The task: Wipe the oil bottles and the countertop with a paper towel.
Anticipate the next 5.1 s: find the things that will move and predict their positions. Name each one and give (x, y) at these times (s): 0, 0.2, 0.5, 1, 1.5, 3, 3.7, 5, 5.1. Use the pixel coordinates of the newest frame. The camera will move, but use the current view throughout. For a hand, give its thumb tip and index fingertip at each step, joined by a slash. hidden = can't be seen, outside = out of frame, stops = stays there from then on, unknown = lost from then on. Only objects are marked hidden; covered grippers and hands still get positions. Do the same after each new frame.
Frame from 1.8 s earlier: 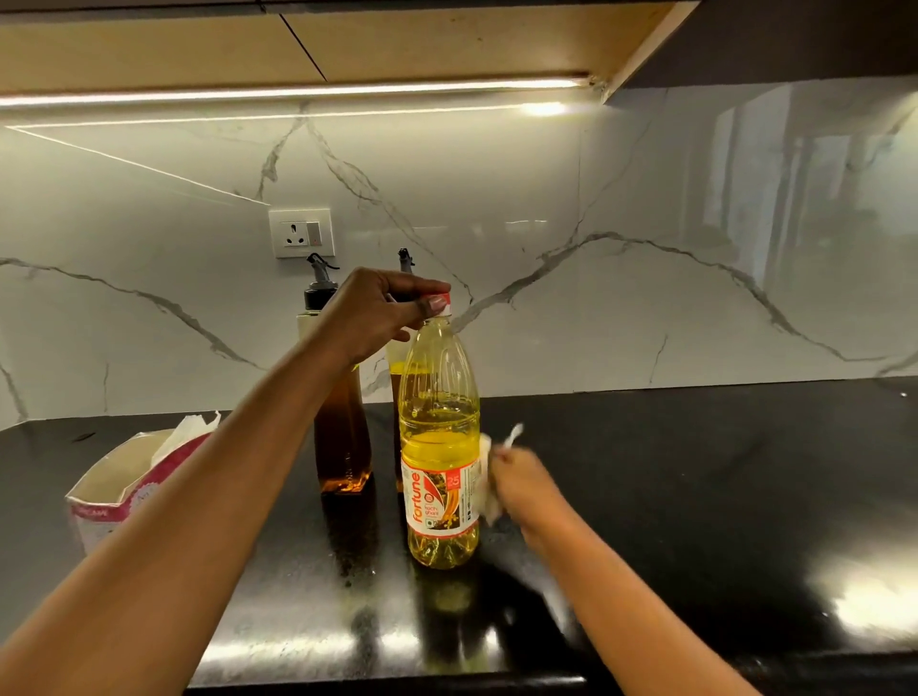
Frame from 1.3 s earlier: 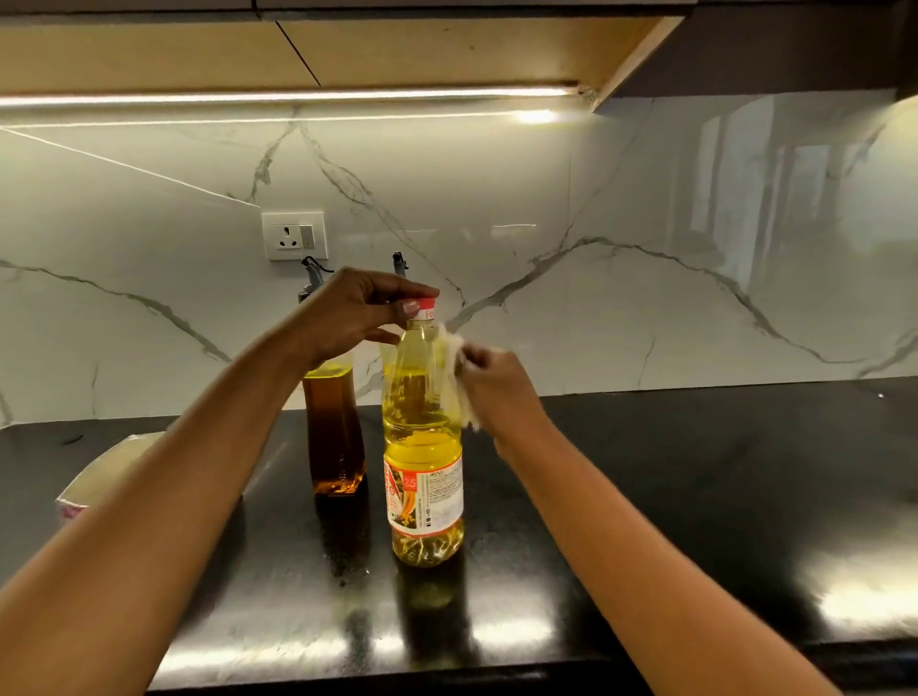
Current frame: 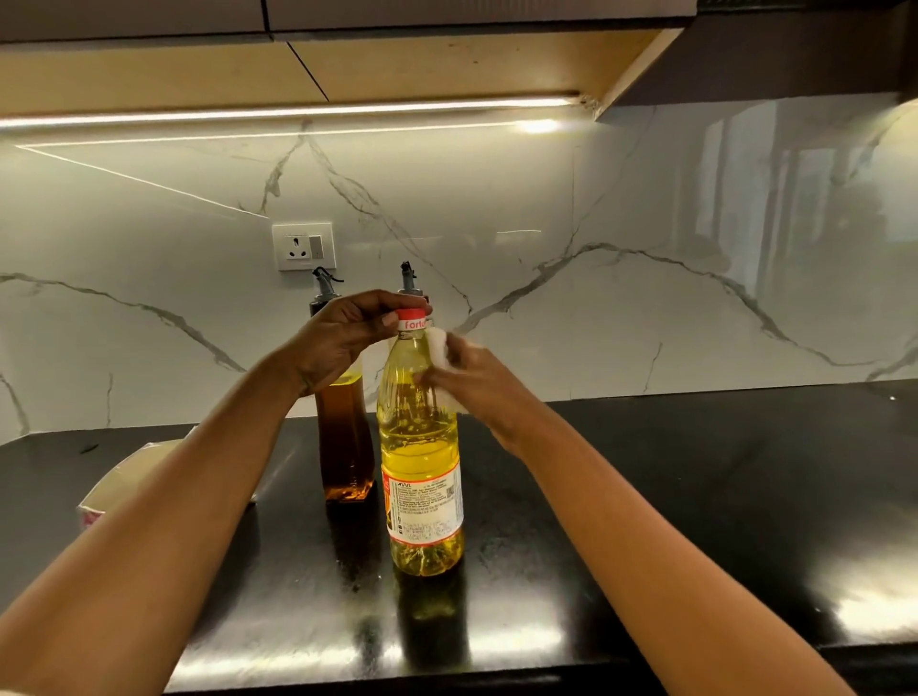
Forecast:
Fortune oil bottle with red cap: (419, 445) (420, 444) (411, 444) (395, 446) (391, 448) (383, 450) stops
white paper towel: (438, 352) (457, 386) (445, 398) (442, 466) (439, 532) (402, 403) (411, 480) (429, 492) (421, 435)
left hand: (403, 309)/(425, 297) (408, 306)/(430, 295) (424, 307)/(419, 295) (391, 314)/(401, 298) (378, 314)/(394, 302) (392, 317)/(385, 305) (368, 326)/(383, 303) (400, 311)/(403, 301) (391, 314)/(399, 301)
right hand: (411, 371)/(411, 345) (402, 413)/(428, 375) (390, 408)/(432, 381) (422, 358)/(402, 366) (456, 454)/(404, 482) (342, 414)/(404, 368) (418, 405)/(384, 430) (369, 444)/(391, 435) (411, 351)/(384, 376)

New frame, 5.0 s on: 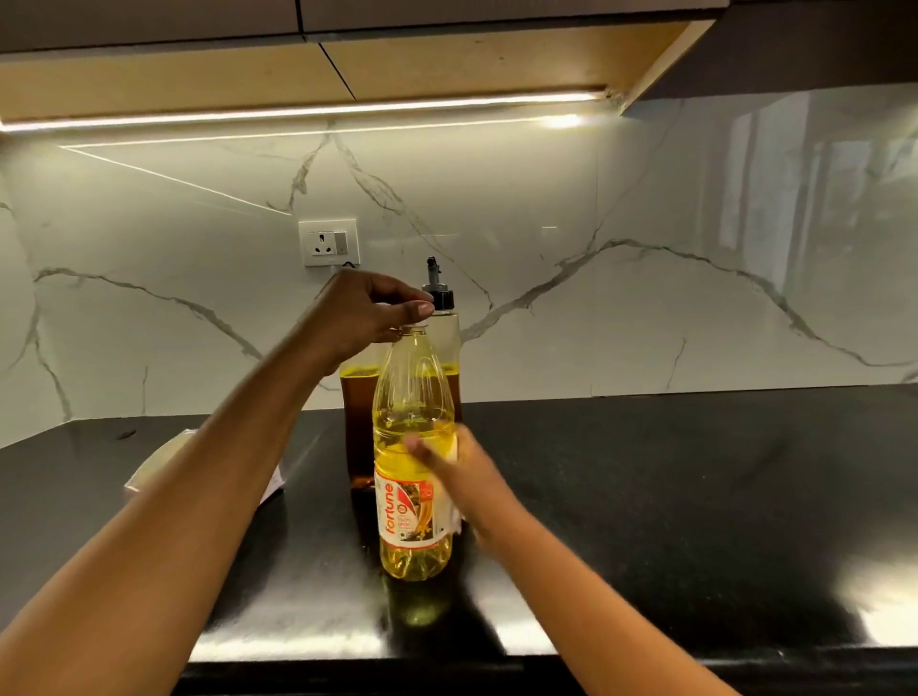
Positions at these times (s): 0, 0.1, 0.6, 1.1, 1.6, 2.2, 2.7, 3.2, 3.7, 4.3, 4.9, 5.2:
Fortune oil bottle with red cap: (415, 445) (411, 444) (407, 445) (401, 449) (456, 401) (504, 344) (498, 339) (525, 369) (539, 383) stops
white paper towel: (455, 481) (447, 425) (451, 465) (444, 538) (537, 479) (509, 490) (559, 482) (548, 512) (586, 493) (585, 496) (491, 478) (446, 500)
tall oil dispenser with black spout: (449, 373) (449, 373) (449, 373) (449, 373) (449, 373) (449, 373) (449, 373) (449, 373) (449, 373) (449, 373) (458, 377) (429, 324)
left hand: (428, 304)/(431, 294) (420, 307)/(427, 295) (411, 314)/(426, 299) (402, 312)/(417, 298) (444, 263)/(449, 251) (514, 238)/(509, 233) (504, 234)/(501, 229) (529, 264)/(526, 261) (550, 291)/(540, 278) (478, 262)/(453, 219) (483, 327)/(445, 305) (456, 260)/(413, 240)
right hand: (398, 432)/(418, 425) (440, 343)/(411, 367) (467, 369)/(402, 409) (453, 454)/(404, 479) (544, 448)/(528, 444) (487, 518)/(491, 497) (546, 514)/(544, 490) (541, 548)/(528, 506) (559, 529)/(563, 488) (561, 541)/(561, 490) (435, 517)/(472, 474) (406, 547)/(431, 494)

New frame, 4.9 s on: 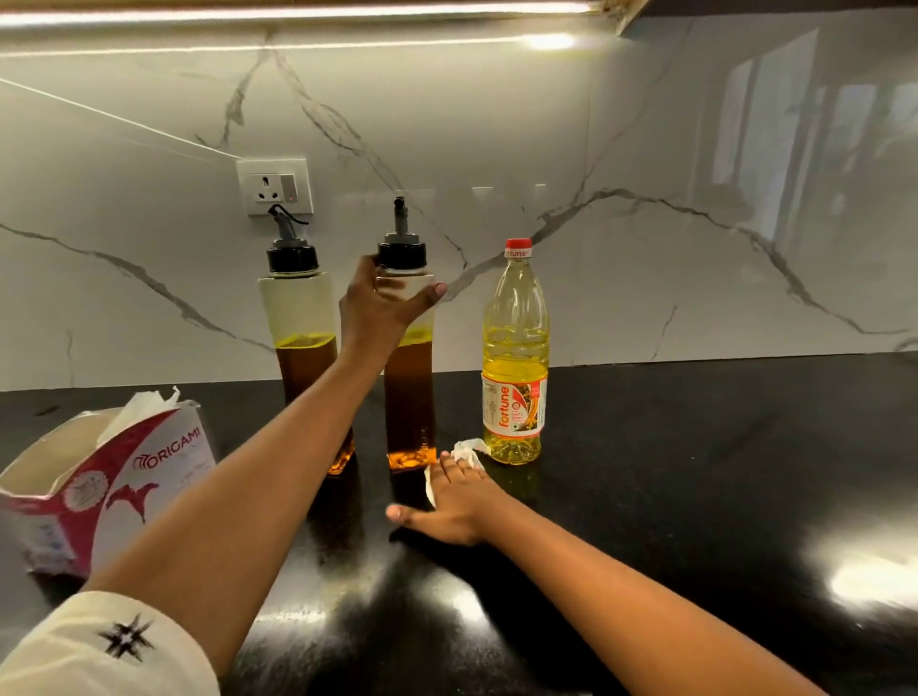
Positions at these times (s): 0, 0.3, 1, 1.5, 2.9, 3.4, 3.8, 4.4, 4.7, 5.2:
white paper towel: (456, 464) (402, 491) (438, 424) (468, 475) (532, 564) (432, 543) (359, 539) (261, 484) (335, 426) (281, 455)
tall oil dispenser with black spout: (407, 352) (362, 281) (250, 267) (240, 285) (423, 360) (435, 354) stops
tall oil dispenser with black spout: (307, 352) (307, 352) (307, 352) (307, 352) (307, 352) (307, 352) (300, 357) (195, 270) (139, 268) (131, 266)
left hand: (447, 288)/(402, 261) (404, 199)/(352, 173) (274, 145)/(246, 132) (262, 152)/(240, 148) (454, 272)/(415, 262) (435, 292)/(376, 238) (336, 334)/(270, 300) (250, 252)/(210, 242) (192, 245)/(158, 242) (179, 238)/(156, 237)
right hand: (388, 511)/(436, 457) (351, 550)/(387, 482) (382, 447)/(433, 420) (419, 522)/(452, 462) (512, 655)/(501, 549) (424, 584)/(402, 536) (338, 575)/(340, 551) (194, 541)/(257, 484) (276, 451)/(334, 428) (219, 486)/(284, 477)

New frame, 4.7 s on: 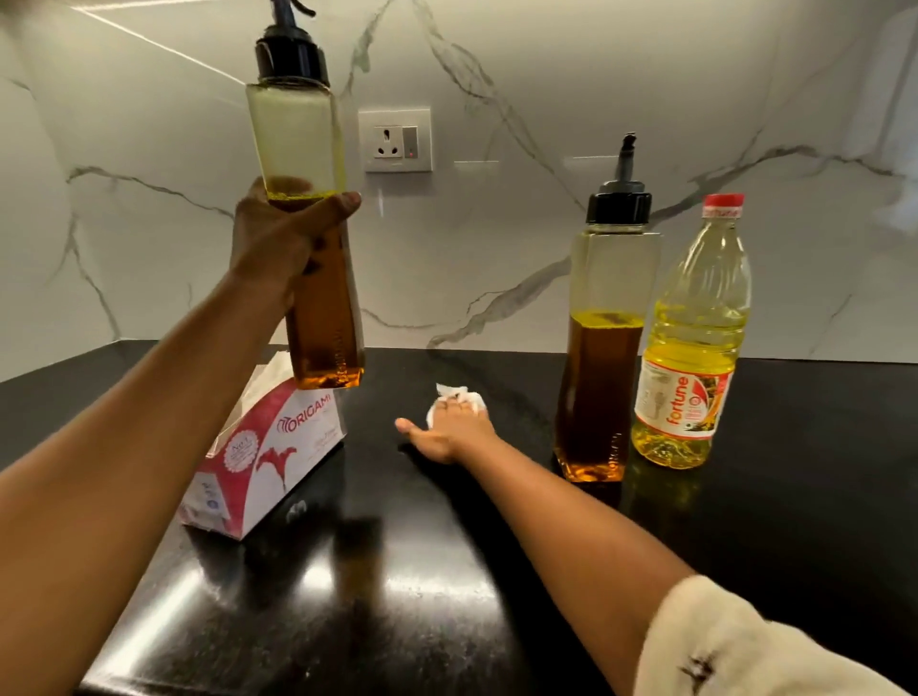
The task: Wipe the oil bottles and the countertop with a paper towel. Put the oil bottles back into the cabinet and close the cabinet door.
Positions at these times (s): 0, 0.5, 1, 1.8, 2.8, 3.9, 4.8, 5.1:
white paper towel: (456, 403) (406, 430) (339, 518) (562, 524) (661, 511) (662, 574) outside outside
tall oil dispenser with black spout: (308, 212) (306, 208) (274, 192) (312, 252) (485, 330) (486, 321) stops
left hand: (355, 190)/(313, 188) (348, 180)/(315, 181) (322, 146)/(287, 150) (366, 214)/(323, 216) (535, 319)/(487, 297) (654, 555)/(669, 535) outside outside
right hand: (400, 425)/(451, 405) (352, 457)/(405, 452) (287, 585)/(341, 531) (487, 586)/(529, 498) (611, 566)/(622, 493) (672, 586)/(645, 527) outside outside

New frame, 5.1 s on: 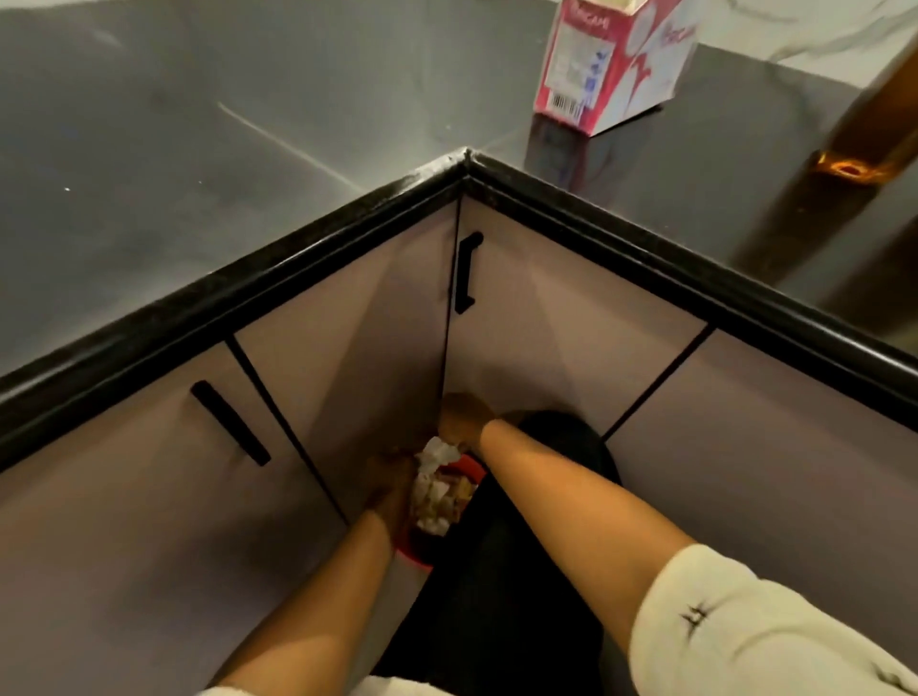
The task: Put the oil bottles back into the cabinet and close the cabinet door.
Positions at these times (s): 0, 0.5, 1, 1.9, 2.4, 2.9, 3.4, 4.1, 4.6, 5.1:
white paper towel: (435, 459) (455, 485) hidden hidden hidden hidden hidden hidden hidden hidden
left hand: (421, 446)/(428, 450) (412, 441)/(421, 439) (867, 222)/(915, 206) outside outside outside unknown
right hand: (436, 421)/(437, 430) (442, 402)/(442, 402) outside/(911, 234) outside outside outside unknown

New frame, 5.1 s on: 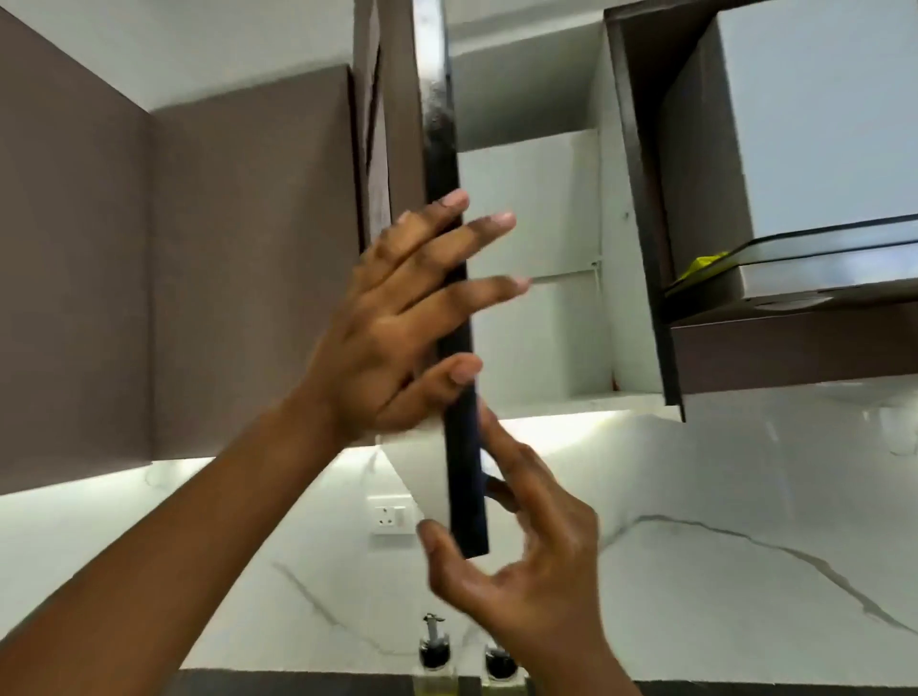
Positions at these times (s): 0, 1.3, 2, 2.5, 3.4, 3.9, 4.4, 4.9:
tall oil dispenser with black spout: (435, 664) (435, 664) outside outside (431, 489) (440, 313) (436, 328) (430, 333)
brown cabinet door with paper notices: (416, 258) (238, 259) (267, 340) stops
left hand: (497, 332)/(516, 271) (128, 404)/(159, 347) outside/(415, 683) outside (411, 489)/(414, 471) (423, 348)/(416, 325) (425, 359)/(418, 339) (428, 378)/(419, 374)
right hand: (415, 517)/(477, 386) outside/(107, 428) outside outside (406, 577)/(427, 530) (429, 368)/(443, 348) (429, 370)/(442, 357) (434, 389)/(442, 379)

